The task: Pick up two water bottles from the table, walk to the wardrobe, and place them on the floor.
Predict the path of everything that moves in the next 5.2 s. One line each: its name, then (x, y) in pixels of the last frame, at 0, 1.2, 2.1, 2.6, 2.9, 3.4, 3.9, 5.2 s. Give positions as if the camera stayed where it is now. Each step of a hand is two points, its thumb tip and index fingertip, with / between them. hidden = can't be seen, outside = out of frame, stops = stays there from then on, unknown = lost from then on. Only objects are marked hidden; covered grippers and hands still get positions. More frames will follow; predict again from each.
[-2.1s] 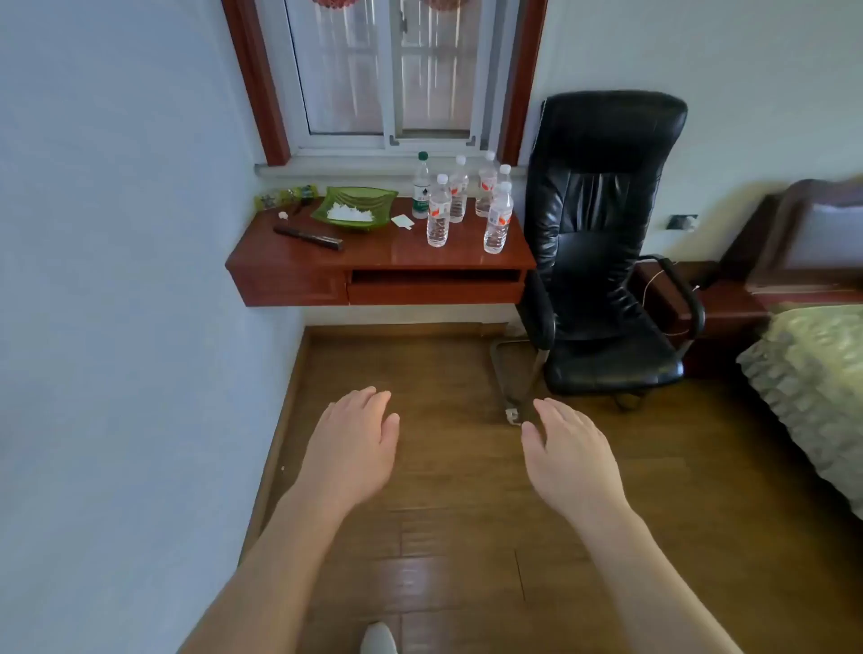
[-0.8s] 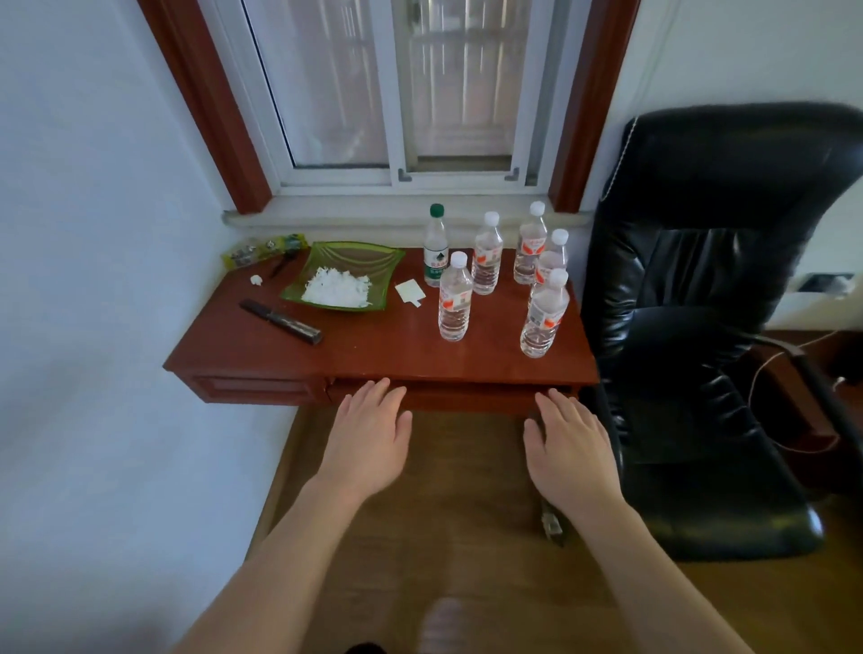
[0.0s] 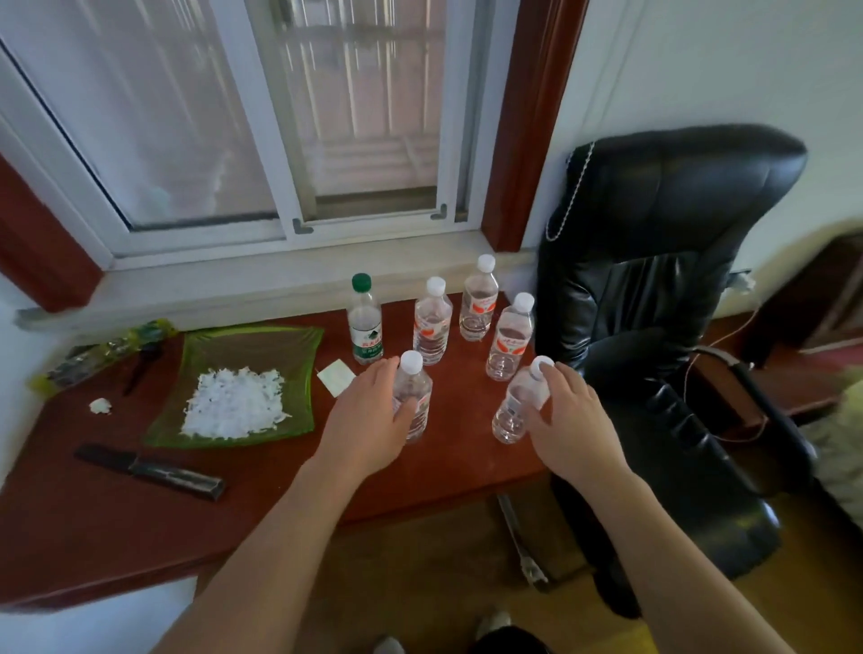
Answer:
clear water bottle with white cap and red label: (413, 395) (422, 391) (506, 507) outside outside outside outside hidden
clear water bottle with white cap and red label: (520, 402) (527, 386) (629, 607) outside outside hidden hidden hidden
left hand: (415, 397)/(398, 357) (426, 365)/(430, 347) (533, 494)/(555, 473) outside outside outside unknown
right hand: (523, 398)/(542, 360) (537, 361)/(536, 348) (668, 574)/(698, 574) outside outside unknown

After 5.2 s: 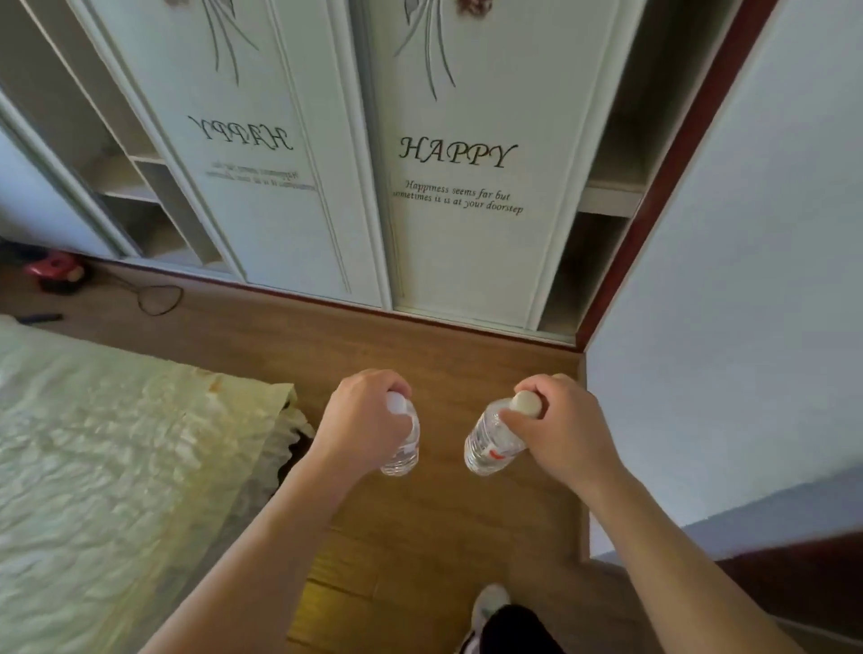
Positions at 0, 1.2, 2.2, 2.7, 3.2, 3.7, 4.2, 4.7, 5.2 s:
clear water bottle with white cap and red label: (401, 438) (520, 212) (513, 331) (517, 338) stops
clear water bottle with white cap and red label: (496, 436) (561, 251) (538, 345) (538, 351) stops
left hand: (401, 415)/(412, 399) (518, 208)/(526, 204) (511, 330)/(515, 327) (517, 337)/(520, 334) (518, 337)/(519, 326) (523, 292)/(523, 285) (543, 211)/(544, 210) (573, 187)/(577, 191) (636, 266)/(662, 270)
right hand: (499, 408)/(512, 398) (565, 224)/(573, 222) (538, 334)/(543, 330) (537, 341)/(542, 337) (539, 340)/(545, 336) (551, 299)/(557, 298) (569, 229)/(576, 234) (592, 209)/(610, 216) (650, 311)/(680, 331)

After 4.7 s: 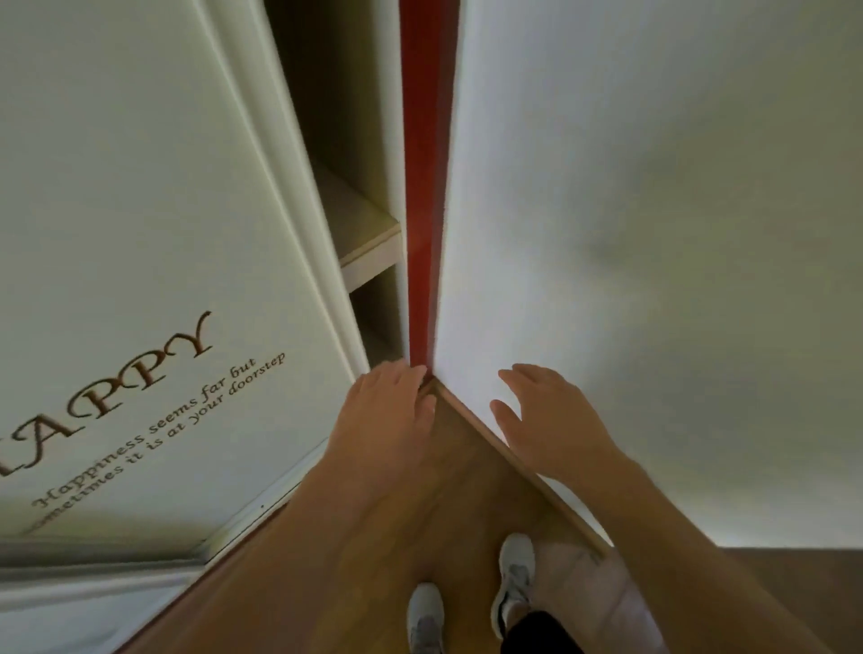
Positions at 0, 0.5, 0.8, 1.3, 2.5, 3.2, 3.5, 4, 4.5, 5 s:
left hand: (439, 392)/(424, 369) (778, 560)/(759, 498) outside outside unknown
right hand: (490, 397)/(499, 370) outside outside unknown

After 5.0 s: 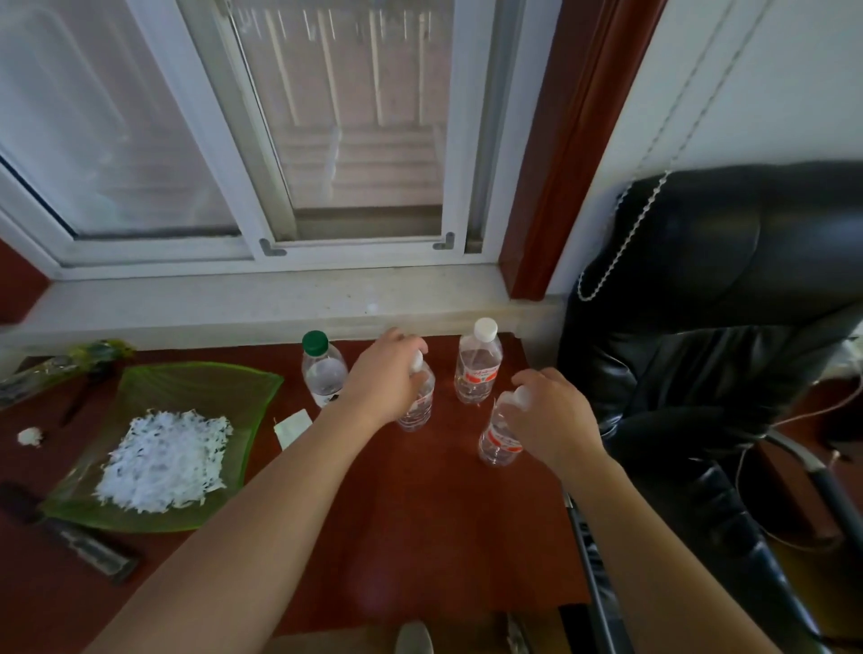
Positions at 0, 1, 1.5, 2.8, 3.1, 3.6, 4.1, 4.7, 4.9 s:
clear water bottle with white cap and red label: (417, 394) (536, 498) outside hidden hidden hidden hidden hidden hidden
clear water bottle with white cap and red label: (504, 430) (646, 541) outside hidden hidden hidden hidden hidden hidden
left hand: (426, 370)/(425, 349) (564, 472)/(580, 449) outside unknown
right hand: (512, 399)/(510, 392) (685, 516)/(701, 481) outside unknown

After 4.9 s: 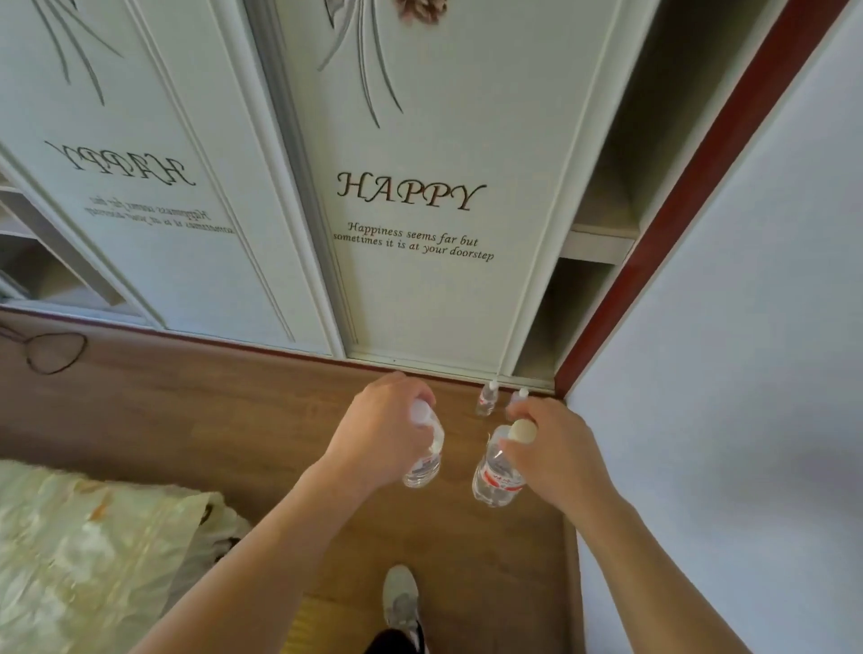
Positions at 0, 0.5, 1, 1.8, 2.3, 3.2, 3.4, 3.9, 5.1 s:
clear water bottle with white cap and red label: (423, 446) (475, 240) (466, 313) (463, 367) (462, 367) (476, 289) (476, 289) (476, 289) hidden
clear water bottle with white cap and red label: (502, 465) (494, 359) (484, 375) (473, 403) (474, 404) (480, 356) (480, 356) (480, 356) hidden
left hand: (420, 423)/(434, 409) (460, 326)/(463, 317) (458, 358)/(460, 352) (462, 394)/(466, 388) (464, 396)/(467, 386) (478, 333)/(479, 313) (487, 293)/(487, 271) (500, 220)/(503, 205) (628, 429)/(665, 407)
right hand: (497, 438)/(503, 407) (491, 357)/(497, 341) (484, 376)/(485, 366) (474, 403)/(476, 402) (471, 403)/(477, 398) (494, 347)/(506, 337) (506, 310)/(521, 301) (540, 239)/(551, 243) (737, 614)/(795, 635)

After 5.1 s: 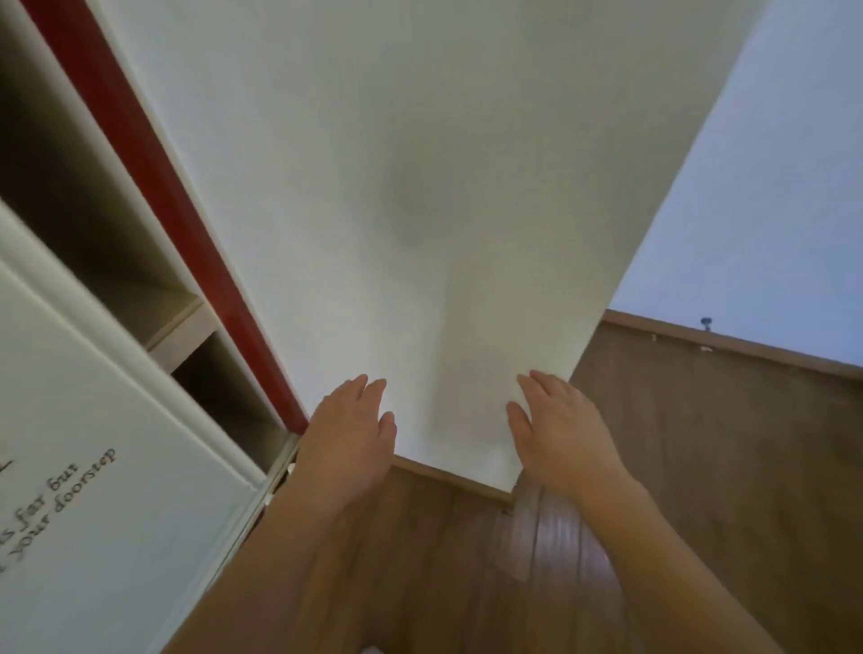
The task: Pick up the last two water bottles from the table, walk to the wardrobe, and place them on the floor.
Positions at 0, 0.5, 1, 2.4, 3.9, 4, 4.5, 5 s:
left hand: (392, 407)/(383, 373) (765, 465)/(747, 419) outside outside outside outside outside outside
right hand: (513, 401)/(520, 377) outside outside outside outside outside outside outside

